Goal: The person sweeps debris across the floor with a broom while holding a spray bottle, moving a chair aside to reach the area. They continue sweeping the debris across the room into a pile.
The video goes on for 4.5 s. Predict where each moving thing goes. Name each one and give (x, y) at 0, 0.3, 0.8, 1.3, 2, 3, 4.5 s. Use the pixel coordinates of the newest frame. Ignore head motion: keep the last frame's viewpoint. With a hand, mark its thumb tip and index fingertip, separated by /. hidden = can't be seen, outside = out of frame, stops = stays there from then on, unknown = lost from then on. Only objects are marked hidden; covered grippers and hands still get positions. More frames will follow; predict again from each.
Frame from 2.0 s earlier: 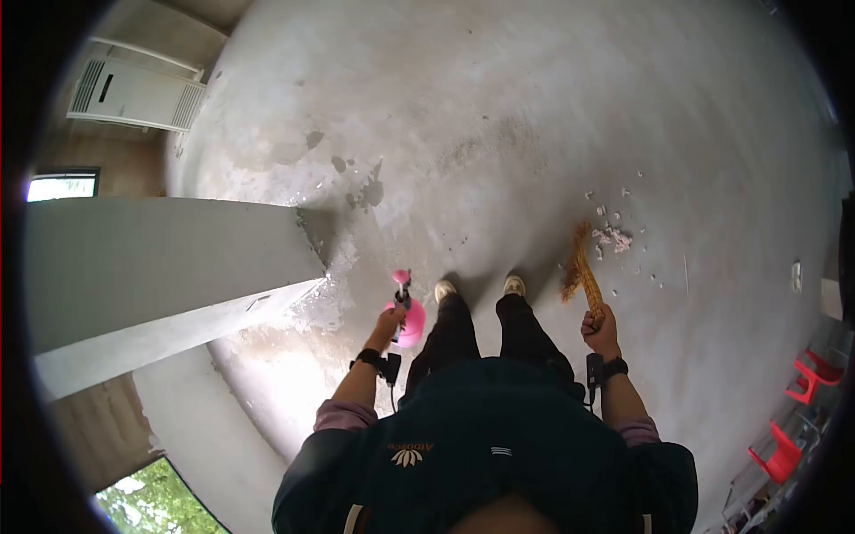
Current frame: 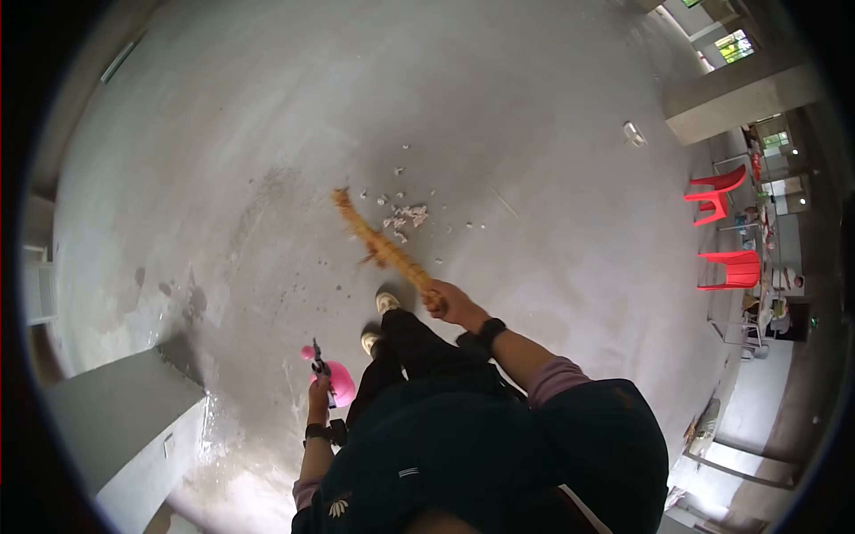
straw hand broom: (378, 244) (462, 268) (481, 324) (466, 287) (366, 276) (435, 173) (515, 240)
pink spray bottle: (331, 382) (323, 396) (320, 380) (307, 351) (324, 399) (339, 357) (338, 291)
pile of white paper debris: (409, 216) (409, 216) (409, 216) (409, 216) (409, 216) (436, 177) (438, 173)
left hand: (324, 375)/(328, 379) (321, 386)/(325, 394) (320, 376)/(324, 382) (304, 348)/(310, 354) (313, 396)/(321, 402) (343, 365)/(340, 367) (335, 294)/(331, 296)
right hand: (426, 289)/(427, 292) (468, 303)/(469, 310) (492, 342)/(493, 348) (477, 326)/(478, 330) (407, 292)/(409, 296) (460, 194)/(461, 200) (524, 272)/(523, 277)

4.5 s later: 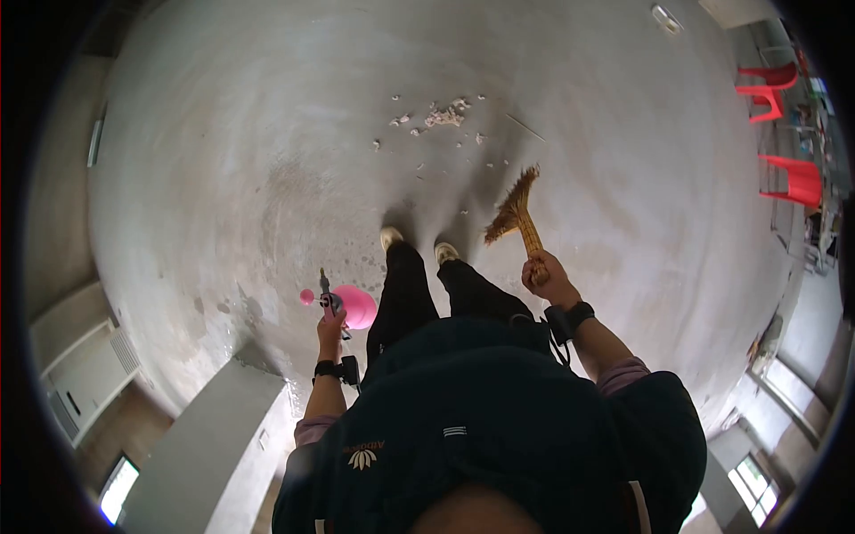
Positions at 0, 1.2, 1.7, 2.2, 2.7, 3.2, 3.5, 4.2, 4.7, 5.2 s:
straw hand broom: (518, 214) (519, 155) (539, 129) (527, 28) (450, 60) (374, 115) (415, 74) (410, 74) (386, 60) (359, 79)
pink spray bottle: (346, 306) (310, 200) (333, 181) (378, 167) (376, 182) (376, 214) (383, 220) (365, 210) (368, 215) (378, 198)
pile of white paper debris: (445, 116) (445, 116) (445, 116) (446, 91) (433, 87) (433, 87) (439, 74) (463, 57) stops
left hand: (343, 311)/(342, 312) (310, 209)/(308, 208) (333, 190)/(329, 189) (378, 177)/(374, 178) (385, 188)/(380, 195) (384, 217)/(381, 227) (391, 222)/(389, 231) (375, 213)/(371, 218) (377, 214)/(376, 224) (387, 199)/(386, 209)
right hand: (532, 253)/(533, 257) (525, 172)/(523, 177) (533, 126)/(534, 122) (546, 63)/(544, 69) (494, 95)/(498, 102) (404, 101)/(405, 109) (447, 57)/(447, 61) (450, 87)/(453, 92) (415, 76)/(419, 80) (386, 64)/(386, 69)

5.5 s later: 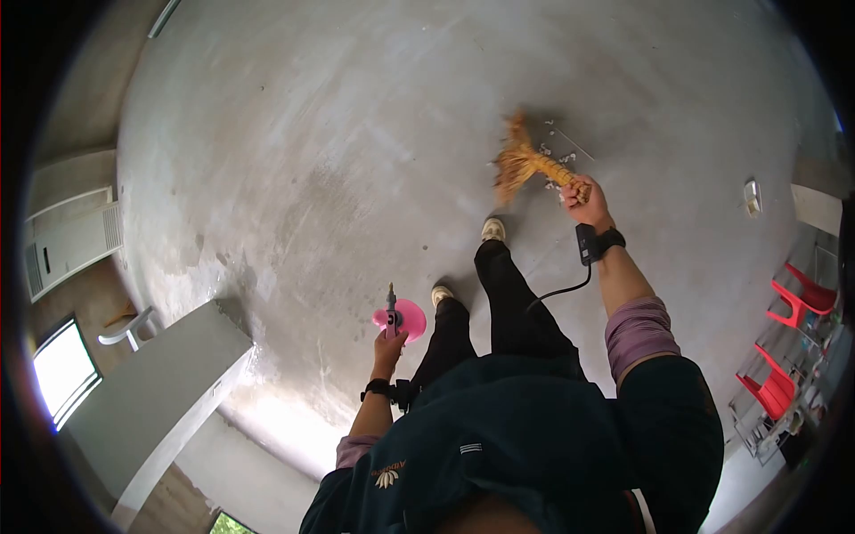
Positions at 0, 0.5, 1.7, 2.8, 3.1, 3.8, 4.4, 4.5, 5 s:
straw hand broom: (530, 162) (590, 152) (605, 278) (689, 218) (708, 249) (680, 190) (775, 213) (756, 214) (617, 137)
pink spray bottle: (401, 319) (411, 273) (401, 229) (409, 237) (402, 239) (429, 262) (463, 289) (464, 291) (449, 263)
pile of white paper debris: (554, 160) (598, 166) (598, 166) (623, 141) (690, 117) stops
left hand: (405, 332)/(401, 335) (411, 287)/(406, 287) (391, 247)/(386, 243) (398, 259)/(393, 252) (400, 256)/(393, 251) (426, 285)/(417, 277) (456, 319)/(444, 310) (460, 322)/(448, 316) (456, 287)/(444, 289)
right hand: (574, 176)/(569, 181) (614, 201)/(608, 205) (602, 272)/(599, 280) (685, 251)/(680, 252) (676, 308)/(670, 311) (695, 237)/(690, 237) (765, 304)/(756, 310) (744, 318)/(731, 321) (674, 214)/(663, 223)

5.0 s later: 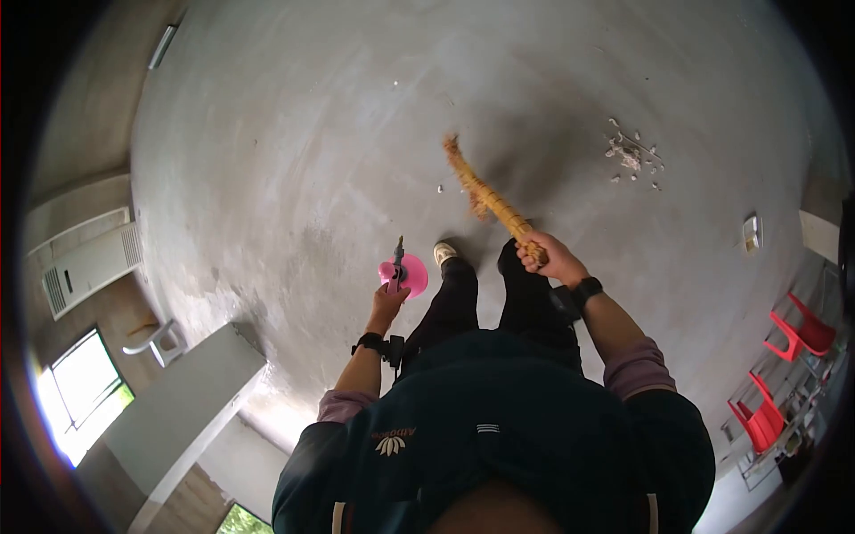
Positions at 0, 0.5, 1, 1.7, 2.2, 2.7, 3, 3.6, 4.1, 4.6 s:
straw hand broom: (486, 198) (481, 161) (492, 135) (498, 81) (451, 50) (427, 44) (417, 23) (293, 91) (351, 35) (289, 71)
pink spray bottle: (405, 275) (406, 293) (404, 283) (390, 233) (383, 200) (343, 182) (330, 172) (337, 177) (329, 177) (309, 176)
left hand: (408, 289)/(403, 291) (412, 300)/(408, 304) (408, 290)/(405, 293) (394, 242)/(392, 246) (383, 209)/(382, 213) (347, 187)/(346, 192) (334, 175)/(335, 182) (342, 178)/(343, 185) (332, 179)/(334, 184) (312, 177)/(316, 181)
right hand: (527, 236)/(524, 242) (518, 163)/(517, 168) (511, 164)/(513, 170) (540, 86)/(536, 91) (470, 66)/(472, 72) (453, 40)/(454, 45) (417, 40)/(420, 44) (306, 78)/(309, 83) (371, 23)/(370, 28) (309, 61)/(312, 66)

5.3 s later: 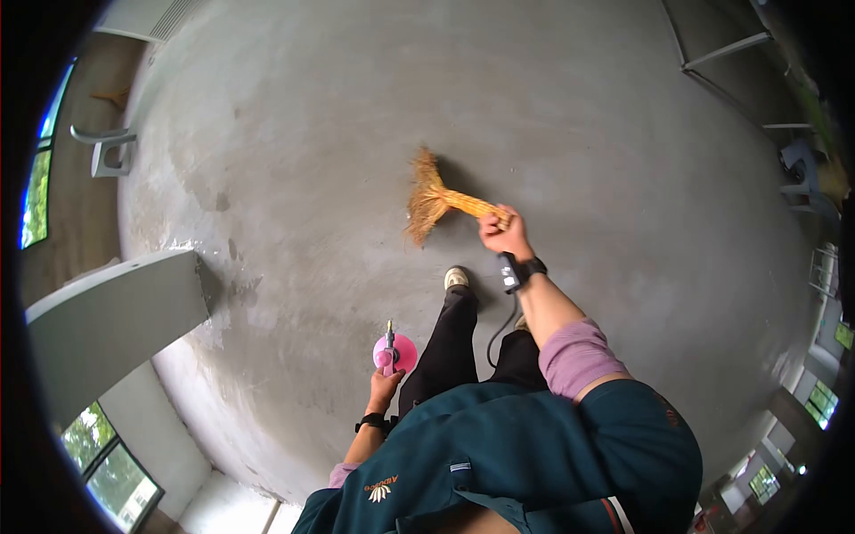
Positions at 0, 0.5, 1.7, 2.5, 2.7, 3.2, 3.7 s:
straw hand broom: (444, 199) (583, 184) (730, 220) (693, 262) (687, 284) (674, 332) (681, 337)
pink spray bottle: (393, 352) (394, 315) (536, 111) (620, 54) (623, 67) (685, 149) (707, 182)
left hand: (402, 371)/(397, 368) (403, 335)/(396, 333) (535, 118)/(524, 114) (622, 59)/(615, 54) (617, 68)/(618, 67) (681, 148)/(684, 151) (706, 182)/(704, 180)
right hand: (500, 205)/(491, 209) (578, 213)/(575, 220) (721, 239)/(716, 239) (696, 277)/(697, 277) (680, 293)/(679, 292) (664, 348)/(662, 342) (673, 357)/(676, 351)

